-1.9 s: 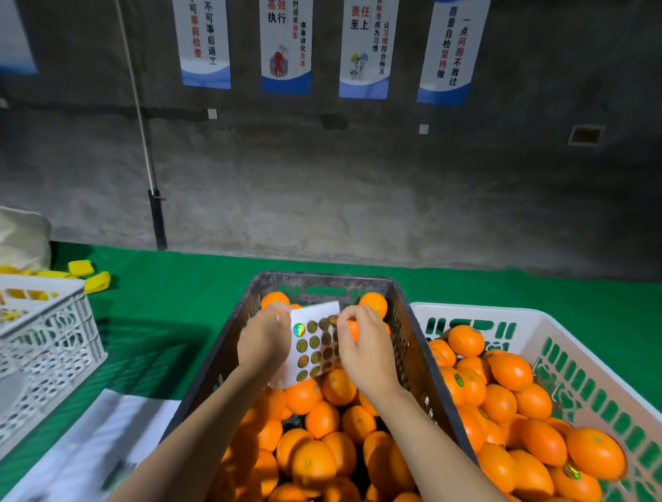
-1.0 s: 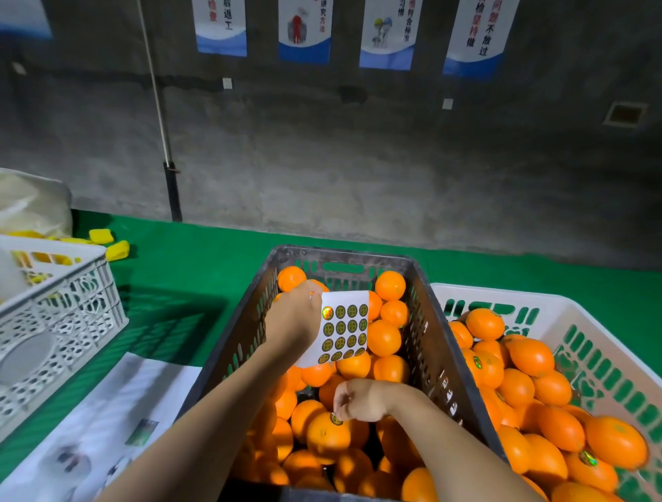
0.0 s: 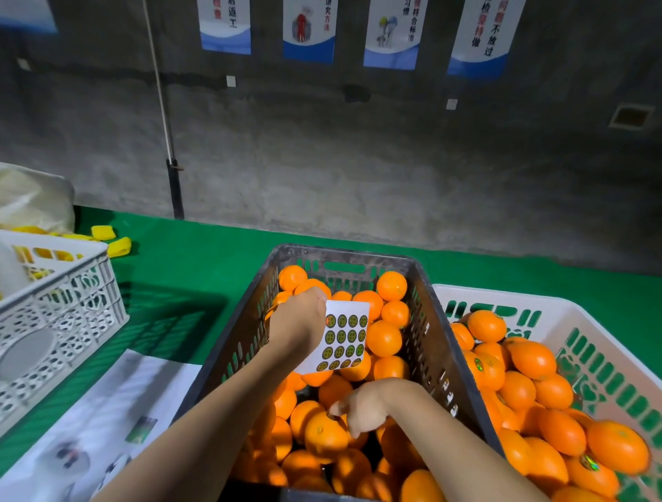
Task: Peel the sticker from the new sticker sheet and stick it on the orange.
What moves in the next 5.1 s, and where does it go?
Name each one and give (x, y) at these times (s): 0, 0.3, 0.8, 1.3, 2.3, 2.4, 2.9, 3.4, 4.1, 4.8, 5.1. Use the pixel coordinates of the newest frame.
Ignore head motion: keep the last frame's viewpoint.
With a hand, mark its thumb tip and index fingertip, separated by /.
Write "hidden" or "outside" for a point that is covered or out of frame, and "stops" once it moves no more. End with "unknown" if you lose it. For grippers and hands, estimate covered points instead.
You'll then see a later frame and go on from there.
white sticker sheet: (338, 335) (338, 339) (338, 319) (341, 283) (353, 293) (352, 306) (332, 339) (338, 322) (342, 328) (331, 312) (331, 316)
orange: (326, 435) (324, 439) (337, 367) (405, 284) (537, 354) (559, 373) (587, 458) stops
round holographic sticker: (334, 415) hidden hidden hidden hidden hidden (568, 460) stops
left hand: (314, 297)/(317, 303) (316, 294)/(318, 304) (310, 282)/(311, 294) (291, 276)/(301, 294) (314, 276)/(305, 303) (318, 279)/(309, 306) (315, 312)/(311, 310) (339, 329)/(339, 299) (331, 321)/(323, 317) (307, 300)/(309, 304) (304, 290)/(303, 305)
right hand: (349, 430)/(330, 405) (327, 438)/(321, 389) (322, 379)/(337, 364) (410, 277)/(399, 291) (437, 299)/(410, 300) (410, 287)/(399, 292) (334, 331)/(347, 307) (350, 319)/(362, 337) (367, 312)/(366, 308) (361, 306)/(362, 289) (361, 301)/(355, 297)

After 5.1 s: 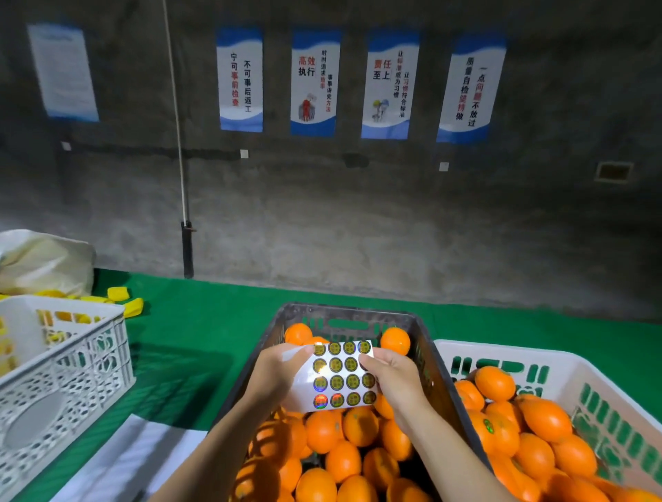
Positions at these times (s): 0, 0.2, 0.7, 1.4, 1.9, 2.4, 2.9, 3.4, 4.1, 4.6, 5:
white sticker sheet: (334, 376) (336, 375) (347, 382) (350, 372) (345, 380) (358, 374) (350, 381) (349, 389) (360, 390) (327, 420) (332, 413)
orange: hidden hidden hidden hidden hidden (292, 438) (292, 438) (288, 438) (314, 351) (320, 343) (315, 341)
round holographic sticker: (319, 350) (321, 347) (335, 357) (325, 355) (318, 353) hidden hidden hidden hidden (327, 348) (324, 348)
left hand: (308, 349)/(307, 365) (309, 347)/(307, 369) (325, 355)/(322, 375) (333, 356)/(336, 345) (325, 350)/(328, 355) (290, 422)/(289, 428) (285, 434)/(280, 423) (291, 435)/(267, 401) (323, 341)/(301, 339) (320, 335)/(308, 336) (318, 335)/(299, 333)
right hand: (363, 359)/(357, 355) (367, 357)/(360, 355) (381, 359)/(376, 366) (376, 353)/(377, 357) (368, 361)/(362, 359) (384, 354)/(380, 359) (373, 360)/(370, 366) (362, 361)/(365, 369) (388, 374)/(396, 374) (342, 385)/(353, 388) (340, 380)/(362, 383)

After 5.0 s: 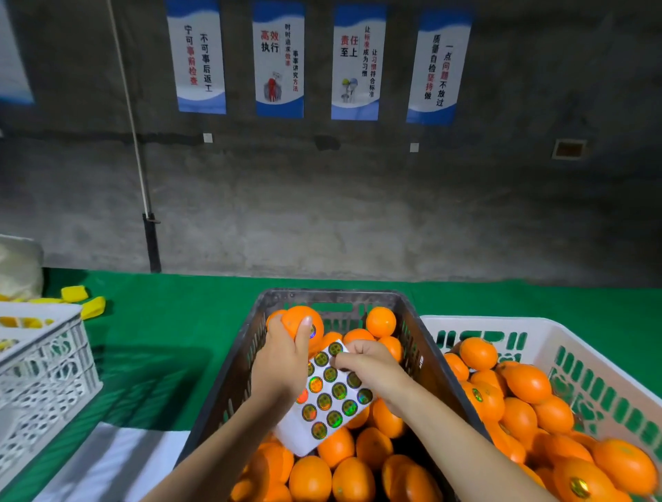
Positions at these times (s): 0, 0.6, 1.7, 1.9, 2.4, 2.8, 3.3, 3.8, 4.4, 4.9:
white sticker sheet: (325, 397) (320, 396) (311, 407) (311, 406) (324, 383) (317, 398) (317, 384) (305, 363) stops
orange: (302, 325) (317, 330) (458, 345) (504, 364) (497, 368) stops
round holographic sticker: (311, 331) hidden (470, 355) hidden hidden hidden hidden hidden hidden hidden
round holographic sticker: hidden hidden (338, 364) (336, 364) (340, 338) (336, 350) hidden hidden (374, 373) hidden
left hand: (305, 319)/(284, 319) (318, 322)/(317, 335) (324, 335)/(303, 368) (322, 336)/(302, 366) (322, 332)/(315, 352) (323, 345)/(317, 362) (309, 336)/(300, 357) (288, 328)/(289, 346) (287, 329)/(289, 346) (287, 334)/(288, 350)
right hand: (330, 364)/(355, 364) (331, 326)/(315, 343) (442, 347)/(416, 331) (393, 330)/(378, 332) (336, 346)/(338, 328) (339, 349)/(333, 328) (358, 332)/(350, 336) (377, 375)/(369, 381) (380, 380)/(375, 361) (387, 393)/(373, 348)

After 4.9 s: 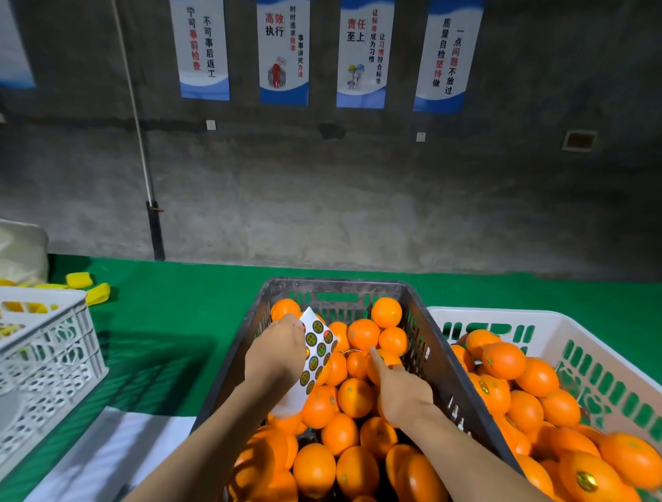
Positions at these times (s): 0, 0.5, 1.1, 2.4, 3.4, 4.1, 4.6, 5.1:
white sticker sheet: (310, 357) (313, 361) (317, 363) (322, 380) (326, 386) (324, 388) (314, 343) (310, 351)
orange: (385, 366) (384, 366) (390, 345) (546, 440) stops
round holographic sticker: hidden hidden hidden hidden hidden hidden (365, 353) (316, 411)
left hand: (293, 322)/(293, 339) (295, 326)/(296, 341) (294, 324)/(292, 340) (321, 342)/(314, 357) (314, 344)/(312, 357) (311, 344)/(314, 353) (288, 330)/(290, 331) (285, 337)/(284, 335)
right hand: (392, 384)/(378, 338) (379, 387)/(380, 336) (363, 351)/(393, 328) (358, 337)/(359, 324) (338, 347)/(330, 337) (334, 349)/(326, 348) (373, 352)/(371, 363) (340, 430)/(323, 411)

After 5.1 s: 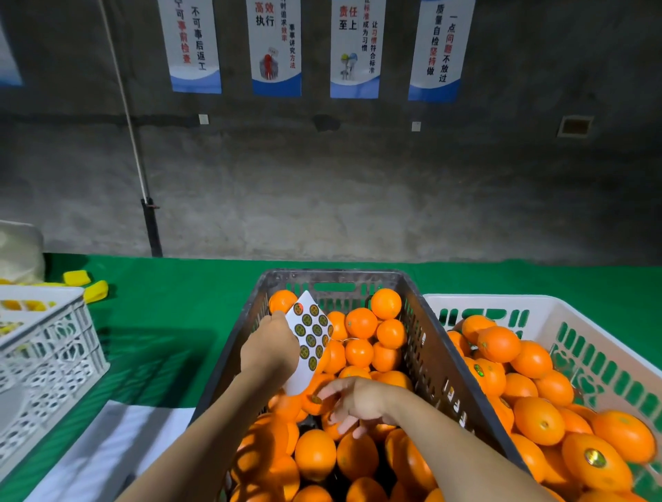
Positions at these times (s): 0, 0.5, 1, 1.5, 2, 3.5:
white sticker sheet: (307, 340) (308, 343) (308, 343) (313, 332) (319, 321) (326, 344)
orange: (319, 394) (319, 394) (319, 394) (319, 394) (320, 390) (514, 383)
round holographic sticker: (316, 397) (322, 383) (322, 383) hidden hidden hidden
right hand: (339, 415)/(322, 397) (329, 423)/(326, 379) (345, 422)/(326, 371) unknown

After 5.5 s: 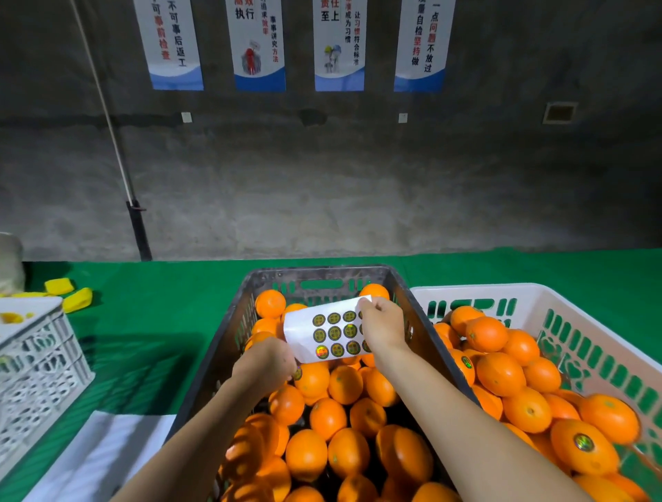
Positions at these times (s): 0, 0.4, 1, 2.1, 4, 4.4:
white sticker sheet: (327, 330) (326, 329) (321, 338) (319, 368) (305, 388) (302, 388)
orange: (287, 404) (287, 404) (289, 406) (303, 309) (430, 290) (432, 317)
round holographic sticker: (297, 373) (291, 402) hidden (305, 305) hidden hidden
left hand: (288, 359)/(291, 368) (292, 382)/(290, 382) (301, 393)/(284, 365) (312, 302)/(300, 319) (288, 330)/(302, 335) (294, 339)/(293, 338)
right hand: (364, 301)/(375, 315) (366, 302)/(377, 314) (354, 307)/(366, 317) (331, 314)/(340, 330) (429, 307)/(393, 289) (371, 303)/(359, 305)

